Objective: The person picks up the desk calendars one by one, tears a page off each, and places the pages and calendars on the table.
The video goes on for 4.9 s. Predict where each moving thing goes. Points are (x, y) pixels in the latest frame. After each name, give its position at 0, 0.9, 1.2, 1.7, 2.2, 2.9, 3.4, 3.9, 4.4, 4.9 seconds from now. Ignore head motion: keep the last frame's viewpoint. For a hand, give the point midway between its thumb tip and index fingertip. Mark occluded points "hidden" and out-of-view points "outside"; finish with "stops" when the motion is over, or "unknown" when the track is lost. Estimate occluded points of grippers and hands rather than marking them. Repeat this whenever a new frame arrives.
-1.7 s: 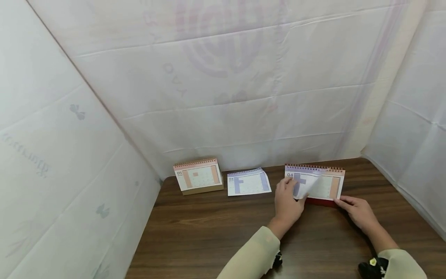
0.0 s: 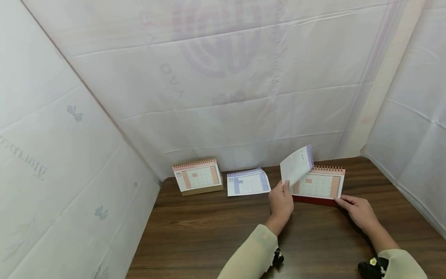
purple and white calendar page: (296, 165) (287, 164) (287, 164) (283, 163) (282, 164) (279, 166) (299, 178) (300, 175) (281, 162) (274, 166)

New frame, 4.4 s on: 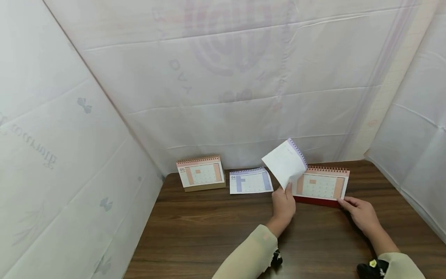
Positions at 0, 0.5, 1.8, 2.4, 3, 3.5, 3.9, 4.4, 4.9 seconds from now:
desk calendar with red base: (321, 186) (320, 186) (333, 189) (321, 184) stops
purple and white calendar page: (285, 162) (278, 165) (313, 180) (278, 171) (275, 172) (275, 172) (275, 173) (268, 174) (259, 171)
left hand: (287, 183) (280, 179) (297, 186) (285, 181) (279, 178) (271, 176) (268, 176) (269, 176) (267, 183)

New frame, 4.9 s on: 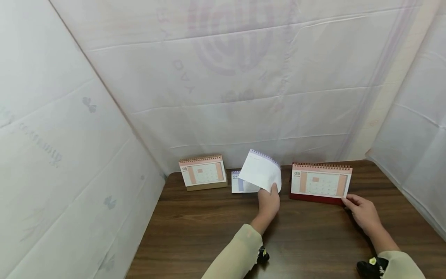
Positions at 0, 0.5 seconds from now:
left hand: (269, 182) (267, 192)

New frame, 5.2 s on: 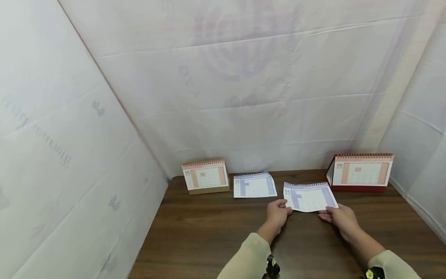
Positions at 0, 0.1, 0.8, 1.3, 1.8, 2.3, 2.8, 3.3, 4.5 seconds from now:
purple and white calendar page: (309, 197) (308, 195) (303, 187) (301, 183) (299, 182) stops
left hand: (286, 206) (286, 204) (282, 197) (280, 193) stops
right hand: (324, 207) (324, 205) (319, 196) (318, 193) (314, 191) (313, 191) (314, 192) stops

